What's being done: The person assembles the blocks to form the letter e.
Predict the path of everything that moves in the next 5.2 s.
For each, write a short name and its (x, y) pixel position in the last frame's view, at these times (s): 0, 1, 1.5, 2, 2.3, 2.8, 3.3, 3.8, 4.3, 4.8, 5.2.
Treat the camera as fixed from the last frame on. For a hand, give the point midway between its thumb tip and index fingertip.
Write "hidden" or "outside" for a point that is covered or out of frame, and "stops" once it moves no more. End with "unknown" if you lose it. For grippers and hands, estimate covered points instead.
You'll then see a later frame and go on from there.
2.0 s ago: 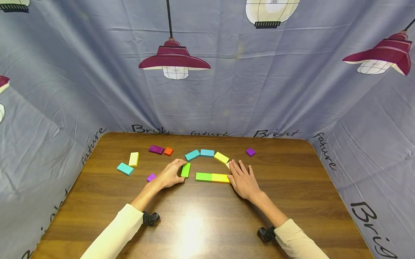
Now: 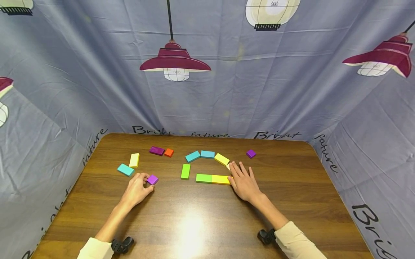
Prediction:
small violet square block: (152, 180) (191, 173) stops
pale yellow rectangular block: (134, 160) (134, 160) (134, 160) (134, 160) (134, 160) (134, 160) (134, 160) (134, 160) (135, 160) (142, 159) (163, 167)
left hand: (153, 183) (192, 174) (194, 175) (194, 176) (195, 176) (181, 168) (144, 157) (137, 160) (137, 161) (145, 160) (165, 168)

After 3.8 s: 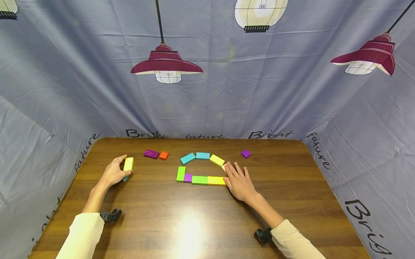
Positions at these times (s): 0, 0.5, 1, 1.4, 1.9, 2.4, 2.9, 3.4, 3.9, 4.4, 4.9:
pale yellow rectangular block: (128, 164) (129, 164) (136, 163) (158, 170) (173, 182) (181, 191) stops
left hand: (132, 164) (131, 165) (139, 164) (160, 170) (177, 183) (185, 193) (185, 192) (185, 193) (185, 192) (186, 192) (181, 188)

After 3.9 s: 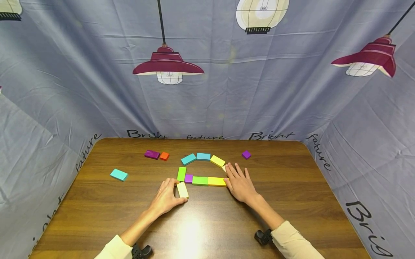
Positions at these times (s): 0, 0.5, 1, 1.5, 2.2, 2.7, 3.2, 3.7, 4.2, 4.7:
turquoise rectangular block: (119, 175) (119, 175) (119, 175) (119, 175) (120, 175) (124, 176) (155, 185) (183, 203) (193, 210) (193, 209)
left hand: (186, 193) (186, 193) (181, 188) (133, 175) (120, 177) (123, 179) (154, 187) (185, 206) (195, 212) (195, 211)

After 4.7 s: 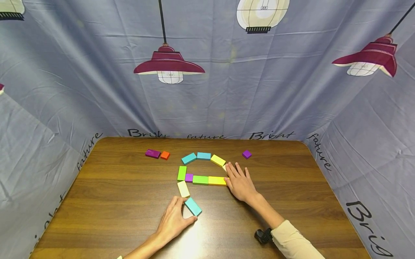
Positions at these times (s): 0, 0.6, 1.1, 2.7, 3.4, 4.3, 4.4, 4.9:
left hand: (196, 210) (196, 210) (196, 210) (195, 209) (196, 209) (156, 158) (154, 156) (153, 155)

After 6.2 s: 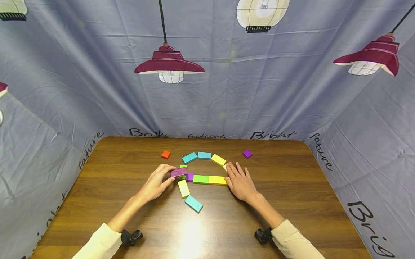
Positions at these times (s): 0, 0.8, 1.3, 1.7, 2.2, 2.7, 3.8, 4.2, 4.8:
dark purple rectangular block: (179, 173) (211, 206) (211, 211) stops
small orange-red square block: (166, 154) (166, 154) (166, 154) (166, 154) (166, 154) (166, 154) (166, 154) (165, 154) (179, 162)
left hand: (178, 174) (210, 206) (211, 211) (209, 212) (208, 212) (206, 210) (168, 159) (169, 156) (182, 164)

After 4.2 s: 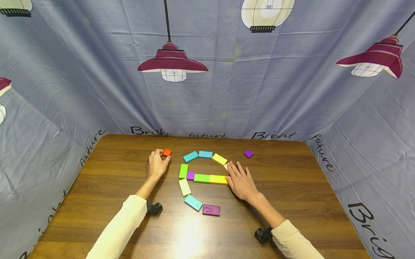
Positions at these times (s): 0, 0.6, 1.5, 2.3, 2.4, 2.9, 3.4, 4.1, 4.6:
small orange-red square block: (167, 153) (181, 160) (218, 195) (225, 209) (226, 210) stops
left hand: (170, 155) (183, 163) (220, 198) (228, 211) (228, 212) (227, 214) (219, 198) (195, 180) (195, 181)

